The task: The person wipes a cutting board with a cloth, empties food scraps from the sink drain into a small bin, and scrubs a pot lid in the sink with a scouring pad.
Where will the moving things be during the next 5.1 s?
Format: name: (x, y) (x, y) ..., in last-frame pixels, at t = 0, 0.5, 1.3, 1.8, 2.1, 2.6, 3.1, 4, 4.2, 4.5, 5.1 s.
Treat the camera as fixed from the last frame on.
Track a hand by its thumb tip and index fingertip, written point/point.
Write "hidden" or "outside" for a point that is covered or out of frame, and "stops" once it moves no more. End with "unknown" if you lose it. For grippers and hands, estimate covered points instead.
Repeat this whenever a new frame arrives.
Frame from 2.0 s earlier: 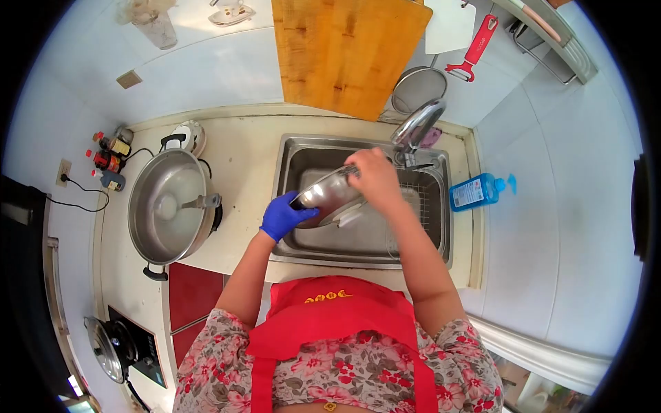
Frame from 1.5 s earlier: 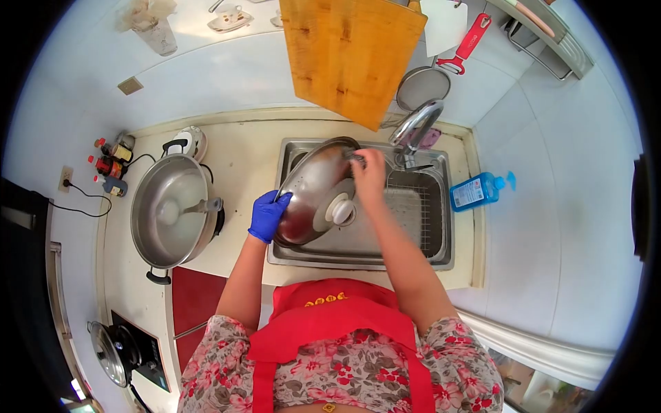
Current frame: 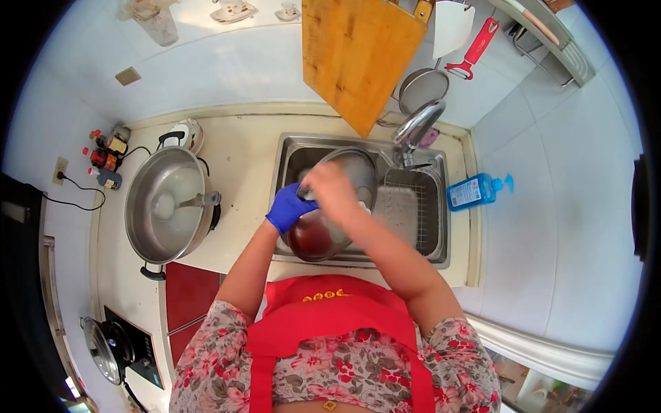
steel pot lid with white knob: (328, 210) (329, 212) (339, 203) (321, 202) (317, 205) (318, 218) (321, 222) (322, 217) (323, 212) (326, 207) (321, 199)
steel wool scouring pad: (305, 192) (308, 195) (366, 169) (344, 163) (352, 157) (334, 168) (296, 193) (301, 180) (366, 151) (366, 155) (350, 158)
left hand: (319, 203)/(310, 194) (323, 208)/(313, 197) (313, 192)/(313, 191) (302, 188)/(300, 192) (288, 196)/(289, 198) (292, 192)/(291, 192) (305, 194)/(303, 193) (299, 194)/(299, 196) (289, 196)/(291, 196) (289, 199)/(293, 197) (310, 180)/(305, 175)
right hand: (315, 188)/(310, 185) (323, 183)/(320, 177) (369, 171)/(369, 160) (338, 171)/(336, 159) (355, 156)/(356, 148) (337, 172)/(340, 158) (303, 192)/(299, 185) (305, 182)/(304, 172) (359, 153)/(364, 143) (360, 158)/(367, 146) (345, 162)/(356, 147)

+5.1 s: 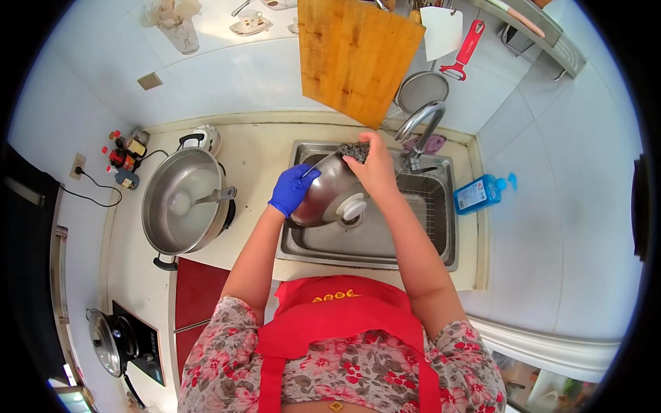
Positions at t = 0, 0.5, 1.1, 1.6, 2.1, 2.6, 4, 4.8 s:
steel wool scouring pad: (353, 152) (344, 181) (322, 175) (306, 177) (325, 167) hidden (352, 164) (349, 167)
left hand: (318, 174)/(314, 171) (312, 180)/(315, 181) (309, 185)/(310, 189) (300, 188)/(298, 184) (314, 183)/(313, 182) (317, 195)/(320, 185) (313, 191)/(318, 187) (313, 194)/(313, 192)
right hand: (349, 156)/(358, 142) (346, 186)/(350, 177) (322, 179)/(327, 171) (310, 184)/(307, 178) (327, 172)/(324, 166) (342, 168)/(339, 163) (356, 166)/(350, 161) (353, 170)/(352, 164)

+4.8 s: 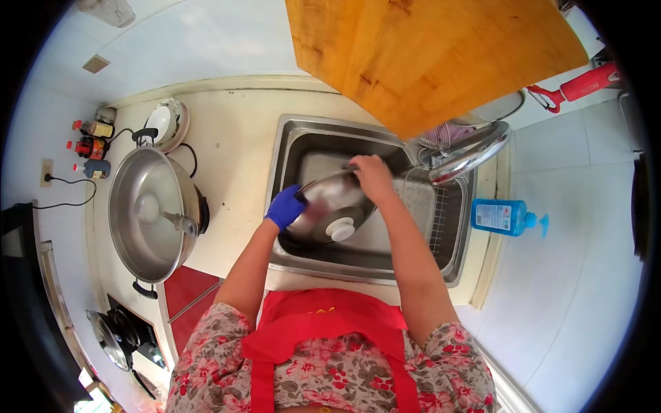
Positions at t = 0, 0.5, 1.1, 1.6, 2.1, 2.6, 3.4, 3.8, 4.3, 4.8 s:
steel wool scouring pad: (352, 167) (357, 173) (358, 167) (313, 187) (321, 178) (370, 170) (310, 187) (322, 175) (334, 183) (313, 215)
left hand: (303, 201)/(304, 196) (318, 191)/(304, 199) (302, 182)/(305, 179) (305, 178)/(306, 177) (305, 178)/(305, 177) (295, 194)/(298, 181) (295, 180)/(294, 190) (300, 190)/(296, 195) (307, 188)/(304, 195) (287, 182)/(287, 178)
right hand: (358, 172)/(356, 164) (360, 178)/(358, 169) (361, 171)/(359, 163) (316, 198)/(313, 189) (326, 183)/(324, 177) (374, 173)/(377, 165) (317, 203)/(316, 192) (324, 187)/(323, 176) (328, 196)/(324, 187) (316, 230)/(313, 213)

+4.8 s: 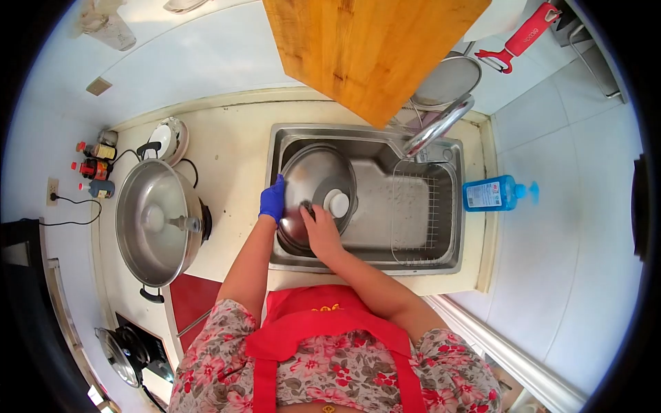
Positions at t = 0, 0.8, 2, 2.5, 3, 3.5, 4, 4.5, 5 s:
steel wool scouring pad: (307, 209) (321, 210) (347, 201) (319, 180) (324, 204) (327, 205) (335, 207) (342, 210) (348, 217)
left hand: (281, 183)/(282, 181) (278, 179)/(280, 198) (278, 195)/(276, 188) (278, 195)/(277, 189) (280, 200)/(277, 193) (281, 201)/(279, 201) (282, 195)/(284, 207) stops
right hand: (311, 222)/(306, 207) (323, 224)/(320, 209) (349, 201)/(345, 197) (322, 185)/(317, 184) (325, 215)/(326, 208) (329, 217)/(329, 203) (323, 203)/(325, 197) (345, 213)/(344, 207) (350, 218)/(350, 211)

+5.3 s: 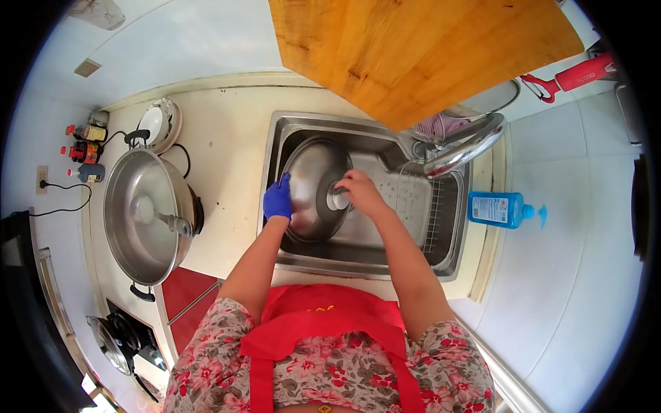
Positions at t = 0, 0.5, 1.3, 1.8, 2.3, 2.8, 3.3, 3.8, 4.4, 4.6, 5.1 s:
steel wool scouring pad: (339, 190) (342, 182) (339, 186) (325, 229) (323, 189) (341, 219) (333, 214) (332, 197) (326, 189) (326, 188) (325, 197)
left hand: (281, 183)/(281, 175) (278, 186)/(279, 173) (282, 172)/(277, 185) (279, 183)/(275, 187) (278, 187)/(274, 189) (269, 193)/(271, 181) (270, 197)/(272, 184) (273, 194)/(273, 188) (273, 189)/(274, 195) stops
right hand: (348, 189)/(341, 184) (347, 180)/(337, 179) (345, 188)/(335, 185) (331, 212)/(334, 210) (318, 194)/(325, 193) (342, 230)/(343, 226) (327, 219)/(327, 213) (340, 199)/(339, 194) (333, 193)/(330, 189) (332, 192)/(328, 188) (329, 182)/(330, 180)

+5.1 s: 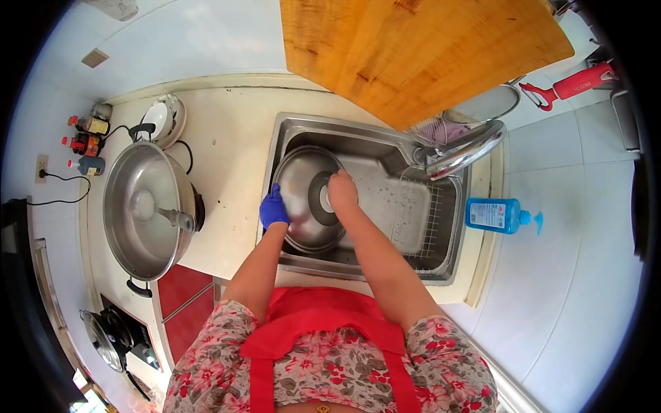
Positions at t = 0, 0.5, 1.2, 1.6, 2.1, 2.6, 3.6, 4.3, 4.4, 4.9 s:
steel wool scouring pad: (326, 198) (325, 206) (339, 214) (341, 219) (342, 231) (346, 231) (351, 216) (335, 191) (336, 191) (327, 228)
left hand: (279, 190)/(277, 191) (280, 190)/(275, 194) (275, 197)/(277, 186) (281, 186)/(277, 198) (279, 190)/(278, 199) (292, 198)/(290, 192) (282, 193)/(280, 207) (280, 184)/(283, 176) (279, 185)/(282, 177) (275, 193)/(278, 182)
right hand: (331, 184)/(332, 182) (326, 222)/(326, 218) (337, 221)/(338, 221) (340, 221)/(345, 209) (349, 206)/(351, 210) (350, 218)/(358, 213) (352, 216)/(353, 213) (341, 191)/(336, 193) (341, 192)/(336, 193) (341, 207)/(338, 202)

